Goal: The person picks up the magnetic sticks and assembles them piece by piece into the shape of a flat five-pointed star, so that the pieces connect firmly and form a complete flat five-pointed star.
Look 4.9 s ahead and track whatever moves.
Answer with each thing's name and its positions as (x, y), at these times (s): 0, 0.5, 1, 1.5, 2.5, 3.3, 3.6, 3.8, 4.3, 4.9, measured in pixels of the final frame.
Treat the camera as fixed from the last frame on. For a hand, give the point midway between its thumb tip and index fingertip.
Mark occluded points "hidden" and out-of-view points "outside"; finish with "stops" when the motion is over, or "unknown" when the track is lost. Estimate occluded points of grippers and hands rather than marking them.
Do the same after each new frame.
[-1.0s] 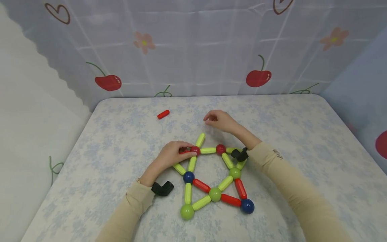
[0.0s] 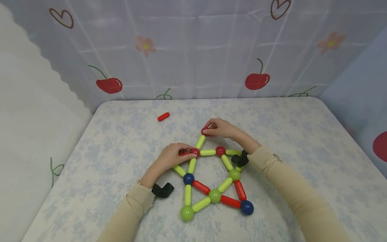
red magnetic stick: (163, 117) (163, 117) (164, 117) (201, 134) (213, 145) stops
left hand: (197, 153) (178, 128) (166, 120) (200, 135) (199, 142) (203, 145) (203, 145) (204, 145) (204, 145) (201, 142)

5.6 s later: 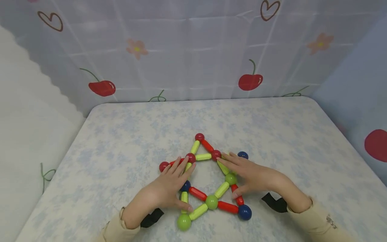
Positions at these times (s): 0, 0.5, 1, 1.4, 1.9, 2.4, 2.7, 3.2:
left hand: (195, 184) (196, 188) (191, 182) (195, 184) (188, 185) (183, 205) (185, 211) unknown

